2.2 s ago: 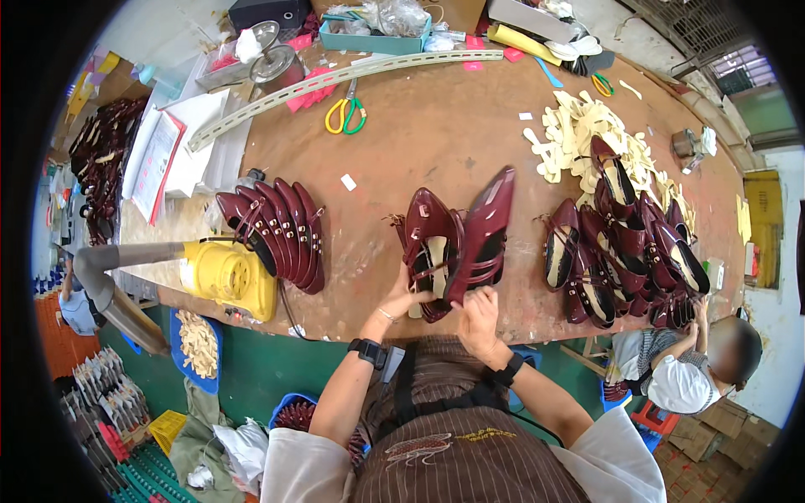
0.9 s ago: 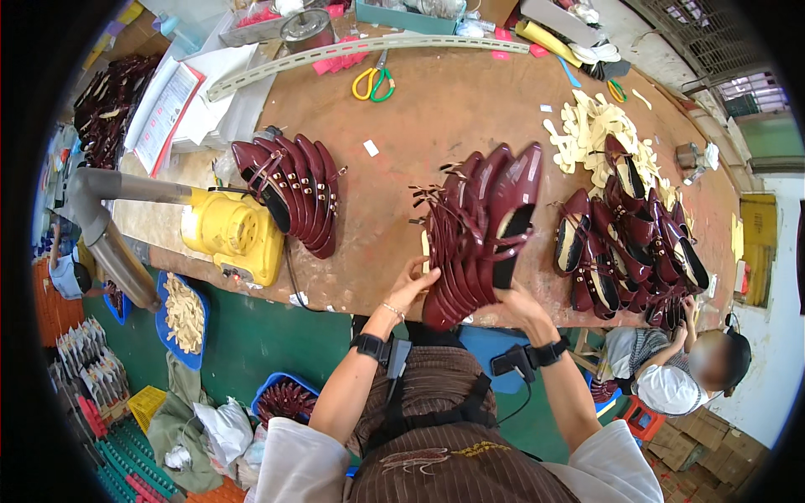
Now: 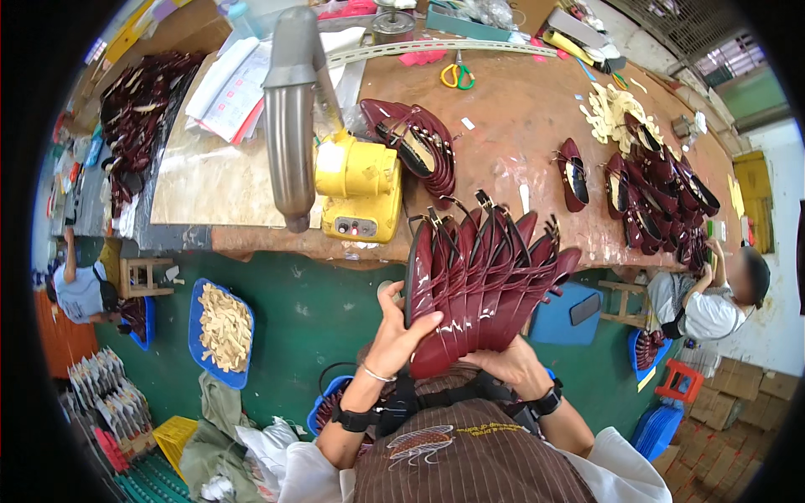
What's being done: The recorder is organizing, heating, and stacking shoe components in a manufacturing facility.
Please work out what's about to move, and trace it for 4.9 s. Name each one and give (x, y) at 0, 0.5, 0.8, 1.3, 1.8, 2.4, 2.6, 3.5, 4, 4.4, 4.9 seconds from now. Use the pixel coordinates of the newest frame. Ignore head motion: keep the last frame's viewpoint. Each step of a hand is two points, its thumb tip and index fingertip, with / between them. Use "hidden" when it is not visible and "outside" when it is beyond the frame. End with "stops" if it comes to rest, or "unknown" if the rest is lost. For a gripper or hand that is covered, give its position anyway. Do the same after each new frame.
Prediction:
stack of nested burgundy shoes: (478, 292) (419, 297) (362, 275) (321, 263) (292, 257) (258, 251) (249, 250) (286, 260) (329, 271) (295, 263) (263, 272)
left hand: (441, 316)/(403, 280) (386, 326)/(363, 304) (338, 306)/(322, 285) (299, 296)/(291, 271) (271, 304)/(265, 272) (241, 304)/(241, 284) (232, 304)/(234, 286) (266, 297)/(264, 276) (299, 292)/(298, 273) (263, 311)/(263, 292) (239, 291)/(250, 290)
right hand: (486, 321)/(465, 313) (433, 324)/(408, 322) (390, 314)/(367, 307) (355, 309)/(339, 304) (336, 308)/(320, 304) (311, 301)/(295, 297) (300, 297)/(287, 295) (332, 302)/(316, 296) (361, 311)/(345, 301) (329, 315)/(318, 307) (297, 334)/(291, 318)

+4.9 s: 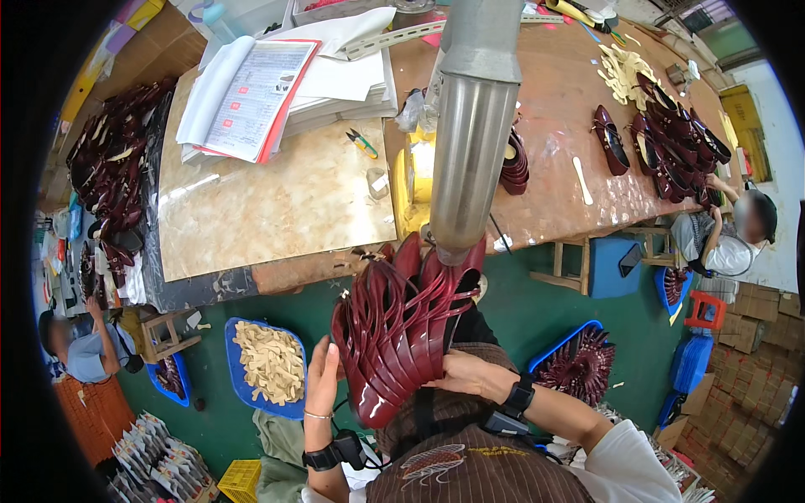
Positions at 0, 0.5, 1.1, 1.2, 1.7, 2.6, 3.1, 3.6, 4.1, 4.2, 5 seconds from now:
stack of nested burgundy shoes: (396, 327) (332, 334) (337, 331) (320, 320) (313, 176) (313, 205) stops
stack of nested burgundy shoes: (514, 163) (514, 163) (514, 163) (514, 163) (496, 119) (569, 250) (526, 316) (487, 296) (444, 298) (434, 302) (375, 310)
left hand: (331, 347)/(335, 339) (328, 388)/(332, 360) (308, 362)/(318, 332) (300, 345)/(314, 320) (317, 215)/(273, 201) (465, 324)/(454, 300) (467, 357)/(444, 326) (455, 355)/(425, 316) (430, 369)/(393, 329) (424, 372)/(387, 332) (369, 370)/(354, 345)
right hand: (421, 370)/(405, 355) (369, 388)/(360, 349) (392, 405)/(373, 372) (451, 348)/(445, 340) (506, 164)/(533, 149) (552, 292)/(533, 287) (501, 339)/(476, 336) (493, 320)/(464, 321) (468, 329)/(441, 330) (462, 332)/(435, 333) (427, 337)/(401, 339)

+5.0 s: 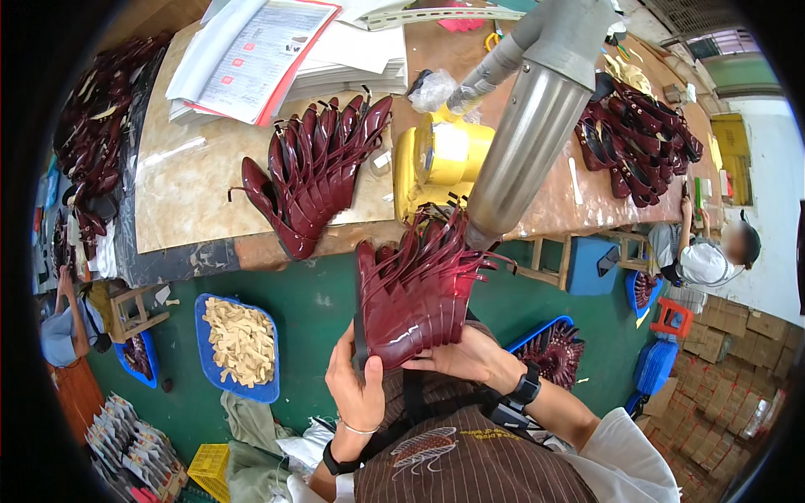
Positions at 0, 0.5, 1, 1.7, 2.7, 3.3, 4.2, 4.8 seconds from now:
stack of nested burgundy shoes: (312, 174) (312, 174) (312, 174) (312, 174) (322, 156) (319, 161) (450, 334) (602, 399)
stack of nested burgundy shoes: (415, 289) (432, 282) (419, 290) (521, 301) (558, 369) (528, 378) (559, 432) (598, 456)
left hand: (377, 354)/(355, 326) (371, 325)/(365, 309) (355, 345)/(349, 326) (454, 346)/(434, 306) (347, 188)/(269, 185) (325, 191)/(257, 168) (411, 325)/(404, 316) (581, 394)/(581, 367)
right hand: (432, 320)/(403, 321) (438, 308)/(409, 306) (426, 318)/(398, 319) (498, 325)/(472, 318) (532, 366)/(525, 356) (483, 385)/(481, 373) (527, 432)/(529, 419) (571, 440)/(573, 434)

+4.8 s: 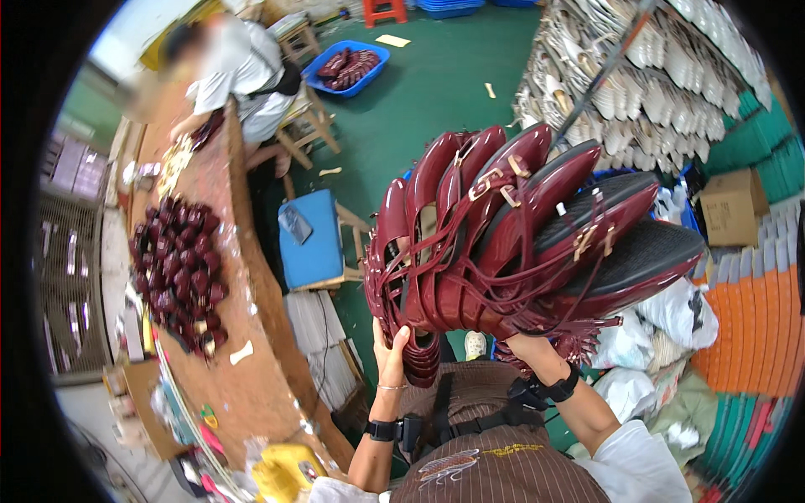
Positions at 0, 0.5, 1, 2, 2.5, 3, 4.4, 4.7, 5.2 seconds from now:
stack of nested burgundy shoes: (400, 296) (429, 206) (471, 149) (518, 186) (517, 192) (510, 187) stops
stack of nested burgundy shoes: (528, 239) (568, 188) (570, 194) (526, 195) (513, 204) (508, 203) (503, 181) stops
left hand: (405, 328)/(382, 310) (431, 238)/(404, 218) (465, 176)/(440, 148) (498, 190)/(513, 171) (499, 189)/(517, 175) (493, 189)/(511, 174) (456, 191)/(461, 183) (401, 243)/(407, 235) (440, 283)/(433, 278)
right hand: (487, 325)/(485, 302) (503, 279)/(504, 271) (496, 272)/(494, 266) (495, 236)/(498, 237) (474, 233)/(480, 237) (487, 240)/(487, 235) (469, 217)/(461, 213) (440, 227)/(437, 233) (486, 272)/(485, 272)

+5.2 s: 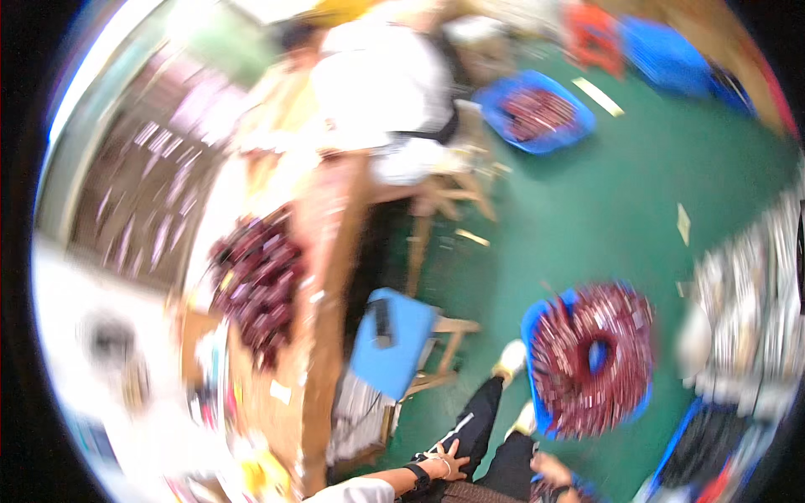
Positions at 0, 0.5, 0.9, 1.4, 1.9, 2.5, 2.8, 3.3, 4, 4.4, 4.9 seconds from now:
left hand: (467, 475)/(472, 458) (422, 497)/(426, 495) outside outside outside outside outside outside outside outside outside
right hand: (530, 466)/(533, 458) (567, 419)/(567, 426) (399, 452)/(403, 454) outside outside outside outside outside outside outside outside

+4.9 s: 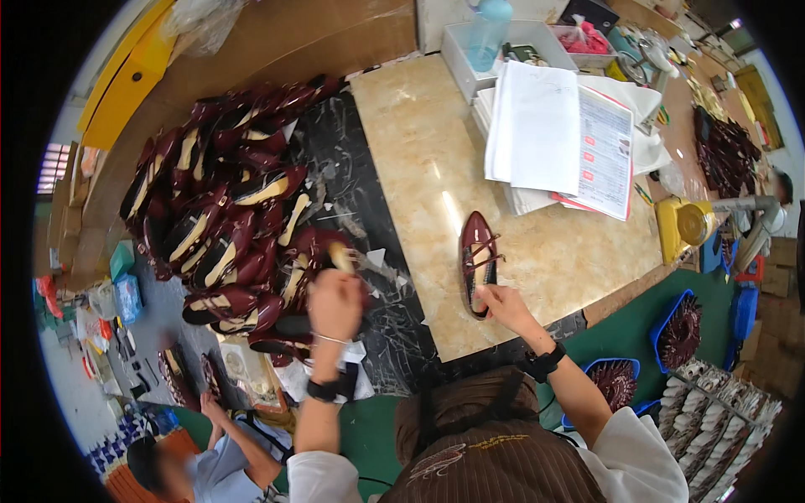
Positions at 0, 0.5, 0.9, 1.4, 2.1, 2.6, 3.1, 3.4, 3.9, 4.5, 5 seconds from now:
burgundy pointed strap shoe: (478, 262) (456, 278) (456, 278) hidden hidden hidden hidden hidden hidden hidden hidden
burgundy pointed strap shoe: (337, 264) (506, 245) (482, 265) (482, 269) (482, 269) (482, 269) hidden hidden hidden hidden hidden
burgundy pointed strap shoe: (223, 304) (223, 304) (228, 303) (307, 303) (485, 275) (504, 251) (486, 255) stops
burgundy pointed strap shoe: (279, 343) (279, 343) (279, 343) (279, 343) (279, 343) (282, 347) (330, 352) (434, 298) (510, 248) stops
burgundy pointed strap shoe: (298, 270) (298, 270) (298, 270) (298, 270) (298, 270) (298, 270) (298, 270) (298, 270) (293, 266) (432, 262) (445, 275)
burgundy pointed strap shoe: (248, 318) (248, 318) (248, 318) (248, 318) (248, 318) (248, 318) (248, 318) (248, 318) (248, 318) (248, 318) (267, 318)
left hand: (360, 283)/(354, 283) (280, 314)/(269, 292) (208, 305)/(208, 291) (298, 324)/(299, 331) (457, 301)/(454, 281) (321, 337)/(311, 322) (314, 355)/(313, 351) (413, 317)/(411, 310) (305, 301)/(294, 286) (452, 302)/(445, 300) (257, 330)/(242, 309)
right hand: (481, 291)/(484, 291) (510, 273)/(512, 272) (501, 287)/(503, 281) (485, 300)/(491, 295) (499, 308)/(502, 290) (521, 289)/(522, 269) (507, 305)/(505, 299) (451, 337)/(454, 328) (520, 286)/(530, 263) (509, 296)/(523, 271) (469, 316)/(470, 304)

